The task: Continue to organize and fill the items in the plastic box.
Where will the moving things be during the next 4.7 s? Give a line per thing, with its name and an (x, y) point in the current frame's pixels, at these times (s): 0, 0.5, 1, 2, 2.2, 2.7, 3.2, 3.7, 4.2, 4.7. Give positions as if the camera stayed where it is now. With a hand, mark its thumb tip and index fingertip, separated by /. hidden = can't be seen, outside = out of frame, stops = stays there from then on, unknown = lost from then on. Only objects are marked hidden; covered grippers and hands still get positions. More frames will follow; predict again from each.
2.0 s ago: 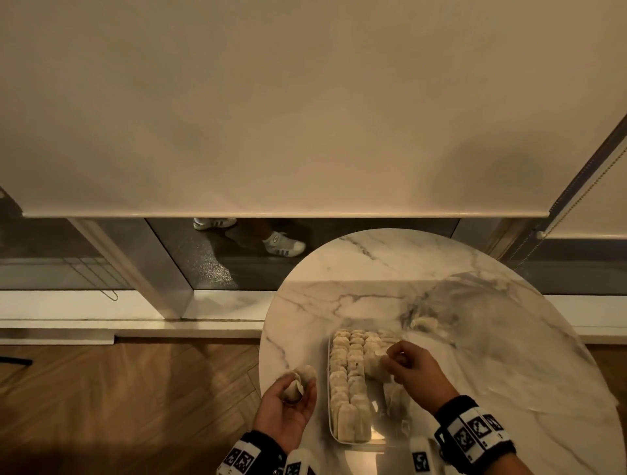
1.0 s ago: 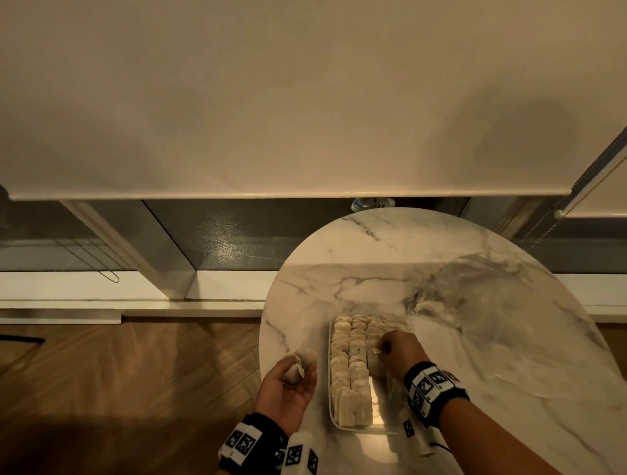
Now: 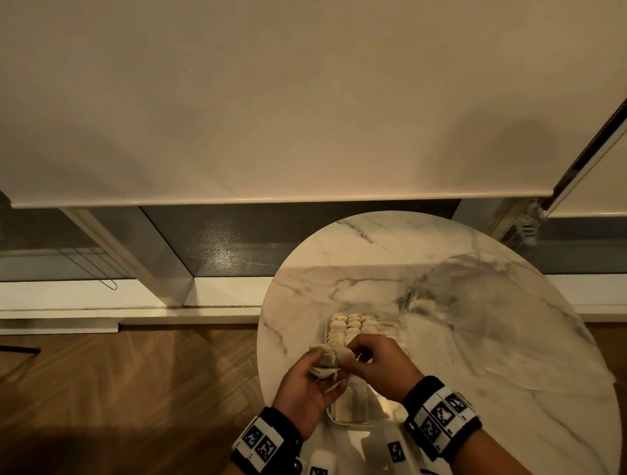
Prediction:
small bunch of white tea bags: (324, 361) (306, 373) (298, 375) (287, 381) (292, 382) (303, 381) (326, 390) (325, 386) (314, 386) (307, 389)
white tea bag: (342, 356) (372, 344) (385, 378) (371, 367) (370, 367) hidden hidden hidden hidden hidden
white tea bag: hidden hidden hidden hidden hidden hidden (333, 377) (340, 368) (379, 388) (381, 390)
left hand: (324, 350)/(337, 354) (313, 361)/(319, 368) (304, 364)/(309, 369) (293, 367)/(297, 371) (299, 369)/(302, 372) (309, 369)/(315, 374) (328, 369)/(345, 373) (331, 371)/(331, 363) (320, 366)/(324, 365) (312, 369)/(316, 368)
right hand: (340, 360)/(346, 360) (370, 343)/(382, 347) (390, 377)/(382, 375) (374, 365)/(374, 365) (371, 381)/(365, 382) (354, 372)/(351, 368) (340, 375)/(341, 376) (349, 377)/(351, 367) (391, 385)/(385, 376) (389, 385)/(378, 384)

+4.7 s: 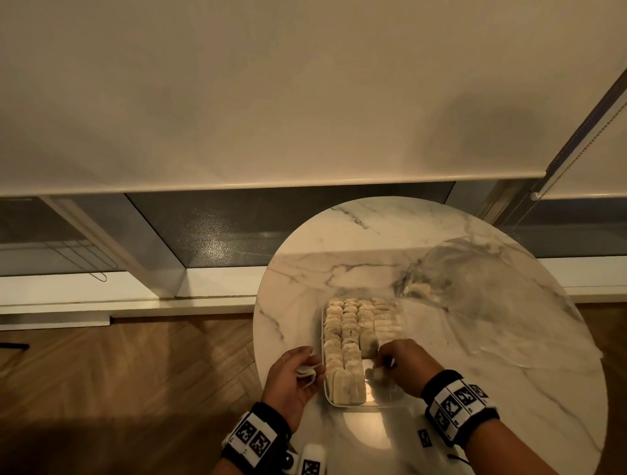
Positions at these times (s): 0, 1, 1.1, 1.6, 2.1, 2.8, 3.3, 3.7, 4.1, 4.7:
small bunch of white tea bags: (306, 372) (298, 378) (303, 378) (323, 368) hidden hidden hidden hidden hidden hidden
white tea bag: (378, 371) (367, 354) hidden hidden hidden hidden hidden hidden hidden hidden
white tea bag: hidden hidden hidden hidden (348, 346) (351, 348) (388, 325) (377, 352) (381, 360) (370, 351)
left hand: (310, 353)/(314, 352) (303, 357)/(308, 357) (308, 357)/(313, 356) (304, 338)/(333, 346) (333, 345)/(338, 343) (339, 352)/(338, 346) (325, 351)/(329, 350) (318, 351)/(325, 350) (317, 354)/(324, 353) (309, 359)/(316, 358)
right hand: (386, 366)/(375, 365) (368, 359)/(363, 362) (366, 358)/(362, 358) (328, 389)/(328, 361) (352, 356)/(353, 355) (366, 342)/(367, 350) (391, 334)/(392, 340) (387, 344)/(388, 349) (389, 352)/(388, 358) (373, 338)/(367, 339)

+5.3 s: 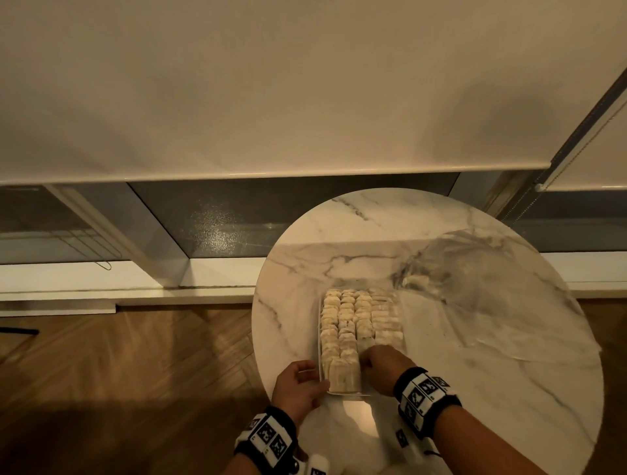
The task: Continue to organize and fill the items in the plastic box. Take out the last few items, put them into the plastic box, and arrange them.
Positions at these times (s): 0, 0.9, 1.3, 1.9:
left hand: (329, 384)/(317, 368) (400, 348)/(404, 340) (524, 396)/(532, 394) (504, 363)/(496, 329)
right hand: (367, 368)/(359, 369) (479, 356)/(468, 348) (595, 389)/(597, 389) (561, 395)/(551, 372)

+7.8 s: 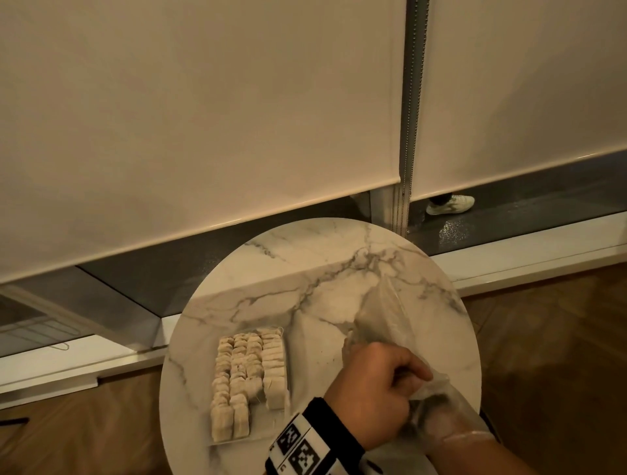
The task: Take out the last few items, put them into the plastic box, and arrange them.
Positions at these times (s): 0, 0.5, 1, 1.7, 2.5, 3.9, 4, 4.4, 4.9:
clear plastic bag: (402, 357) (403, 350) (362, 319) (354, 303) (351, 324) stops
handful of white tea bags: hidden hidden (383, 354) (424, 359) (457, 363) (270, 407) (259, 413) (223, 418) (205, 411)
white tea bag: hidden hidden hidden hidden hidden (431, 355) (431, 355) (431, 374) (389, 366)
left hand: (416, 374)/(430, 375) (348, 325)/(361, 321) (308, 279)/(316, 283) (387, 355)/(367, 325) (368, 395)/(363, 377) (269, 384)/(288, 383) (257, 388)/(279, 393) (224, 392)/(241, 394) (206, 387)/(220, 390)

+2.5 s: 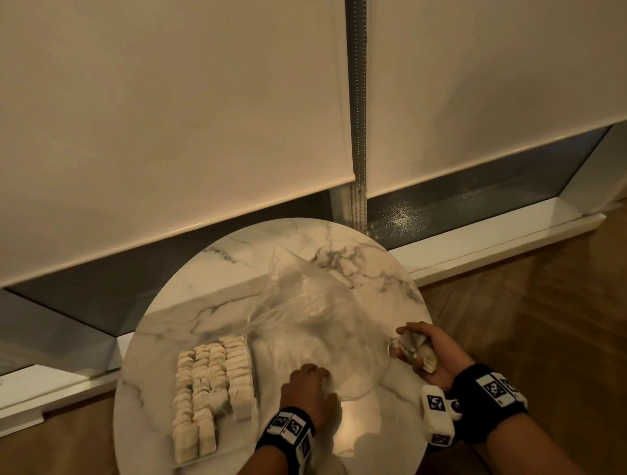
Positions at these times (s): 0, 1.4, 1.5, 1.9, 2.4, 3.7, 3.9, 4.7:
handful of white tea bags: (414, 351) (233, 420) (221, 428) (181, 439) (162, 434) outside outside (130, 441)
white tea bag: hidden (393, 345) (393, 345) (393, 364) (352, 362) (215, 401) (215, 403) hidden
left hand: (334, 392)/(329, 375) (230, 396)/(250, 392) (218, 402)/(241, 404) (181, 411)/(201, 411) (163, 409)/(178, 409) (69, 459)/(87, 450) (79, 454)/(96, 446) (122, 417)/(164, 404)
right hand: (403, 325)/(397, 333) (389, 343)/(410, 333) (387, 344)/(404, 341) (386, 365)/(401, 370) (354, 358)/(356, 349) (222, 396)/(215, 400) (221, 396)/(215, 397) outside/(116, 446)

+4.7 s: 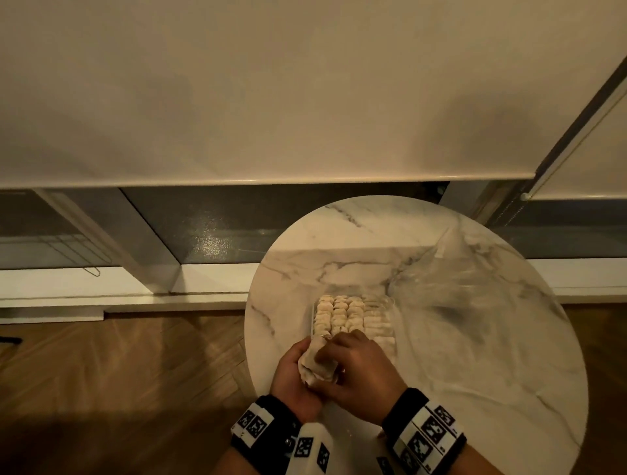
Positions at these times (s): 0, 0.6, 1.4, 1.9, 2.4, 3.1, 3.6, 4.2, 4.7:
handful of white tea bags: (316, 362) (329, 363) (322, 361) (325, 371) (334, 387) (319, 383) (306, 375) stops
white tea bag: hidden (339, 346) (359, 324) (364, 327) (357, 365) (370, 363) (369, 362) (368, 361) (363, 359)
left hand: (316, 338)/(343, 339) (335, 338)/(355, 342) (330, 336)/(342, 335) (340, 342)/(347, 346) (349, 356)/(351, 360) (329, 354)/(332, 353) (317, 344)/(323, 350) (311, 345)/(314, 351) (311, 345)/(315, 352)
right hand: (309, 384)/(315, 363) (341, 356)/(344, 354) (373, 313)/(363, 311) (372, 325)/(388, 324) (355, 349)/(355, 352) (392, 363)/(389, 362) (391, 364)/(386, 364) (382, 347)/(380, 333) (363, 379)/(360, 380)

